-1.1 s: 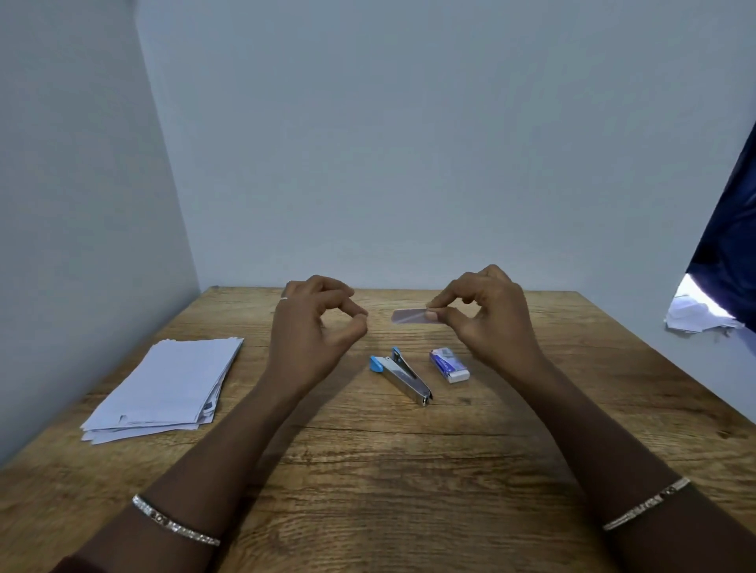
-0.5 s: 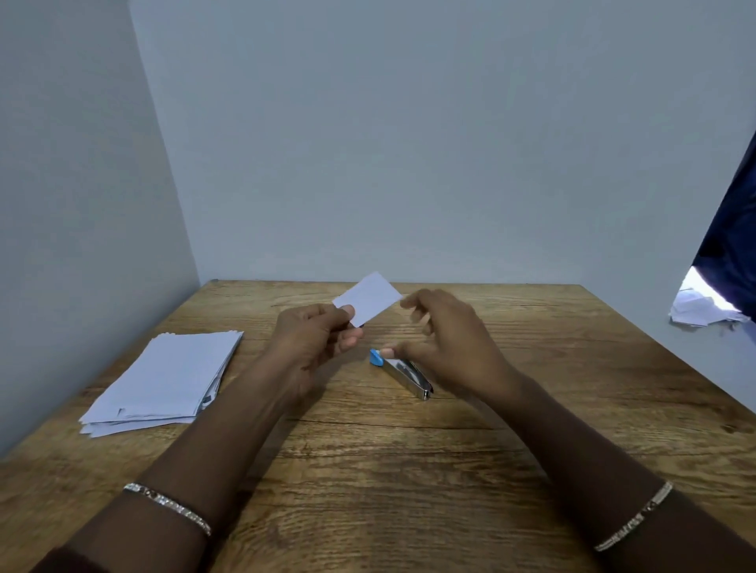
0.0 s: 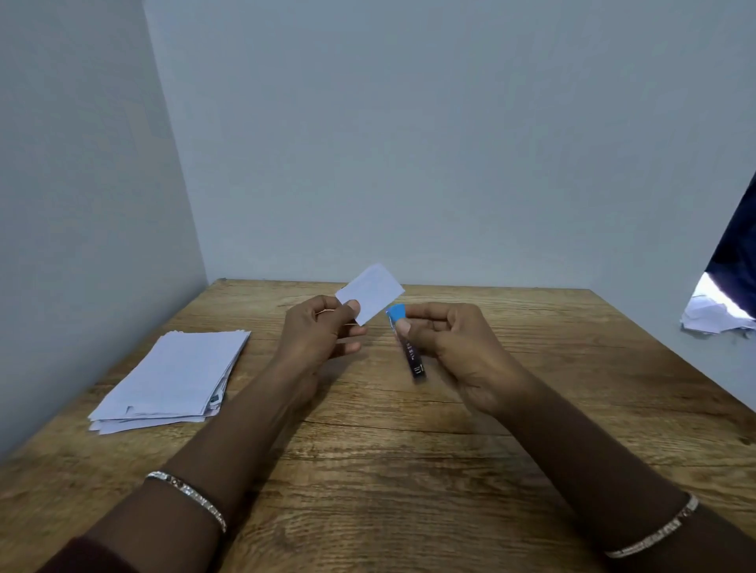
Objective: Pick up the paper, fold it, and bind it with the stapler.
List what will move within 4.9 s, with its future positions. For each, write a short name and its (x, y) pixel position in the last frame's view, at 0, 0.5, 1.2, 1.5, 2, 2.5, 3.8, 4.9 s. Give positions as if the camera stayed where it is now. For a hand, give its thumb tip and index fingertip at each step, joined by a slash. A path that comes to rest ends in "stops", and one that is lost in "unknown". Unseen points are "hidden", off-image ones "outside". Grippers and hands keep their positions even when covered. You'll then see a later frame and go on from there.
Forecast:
small folded white paper: (370, 293) (380, 293) (390, 299) (387, 298) (384, 298) (390, 302) (389, 299) (375, 299)
metal stapler with blue tip: (408, 344) (401, 347) (408, 351) (408, 348) (410, 342) (418, 345) (423, 339) (413, 370)
left hand: (359, 302)/(354, 313) (366, 302)/(358, 316) (374, 307)/(367, 322) (372, 309)/(361, 320) (369, 310)/(356, 315) (375, 315)/(368, 317) (380, 311)/(374, 301) (369, 311)/(353, 289)
right hand: (397, 330)/(399, 316) (395, 331)/(392, 317) (395, 333)/(394, 325) (398, 332)/(391, 322) (404, 328)/(397, 317) (403, 328)/(399, 319) (411, 320)/(404, 313) (385, 351)/(413, 337)

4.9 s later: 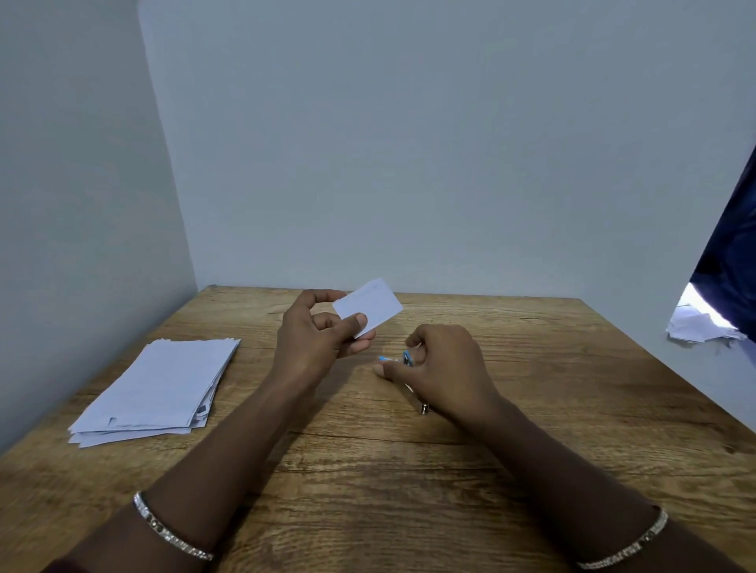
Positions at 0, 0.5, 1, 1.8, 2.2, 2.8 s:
small folded white paper: (367, 307) (385, 324) (383, 328) (380, 332) (386, 332) (386, 326)
left hand: (361, 320)/(345, 297) (357, 297)/(370, 313) (370, 309)/(384, 314) (366, 303)/(382, 316) (381, 312)/(386, 315) (363, 312)/(379, 309)
right hand: (377, 360)/(406, 346) (397, 323)/(393, 321) (393, 329)/(398, 324) (398, 320)/(396, 317) (401, 310)/(400, 310) (399, 323)/(402, 313)

